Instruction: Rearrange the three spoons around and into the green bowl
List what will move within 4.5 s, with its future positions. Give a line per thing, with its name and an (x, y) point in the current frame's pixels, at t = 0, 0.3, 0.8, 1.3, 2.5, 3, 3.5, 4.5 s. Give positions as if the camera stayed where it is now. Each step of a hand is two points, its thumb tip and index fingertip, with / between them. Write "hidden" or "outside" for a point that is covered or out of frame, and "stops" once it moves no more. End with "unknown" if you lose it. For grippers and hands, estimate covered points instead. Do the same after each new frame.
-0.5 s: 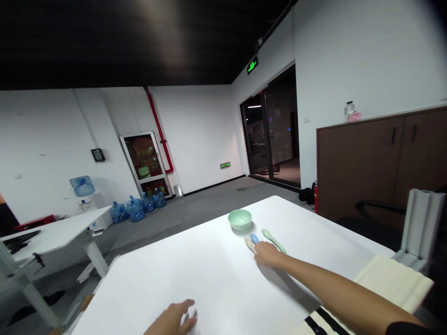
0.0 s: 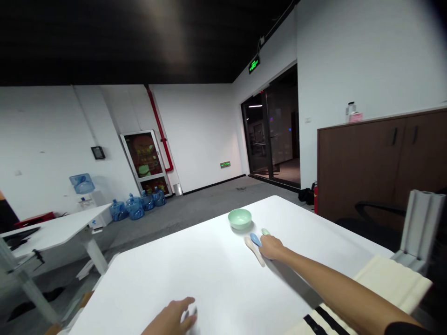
blue plastic spoon: (258, 244) (254, 236) (240, 252) (240, 256) stops
beige plastic spoon: (255, 251) (255, 251) (255, 251) (255, 251) (255, 251) (253, 252) (245, 240) (238, 221)
right hand: (264, 248)/(263, 247) (258, 244)/(260, 245) (241, 257)/(244, 255) (243, 262)/(244, 259) (256, 251)/(256, 243) (253, 249)/(260, 247) (253, 244)/(255, 246) (238, 219)/(243, 219)

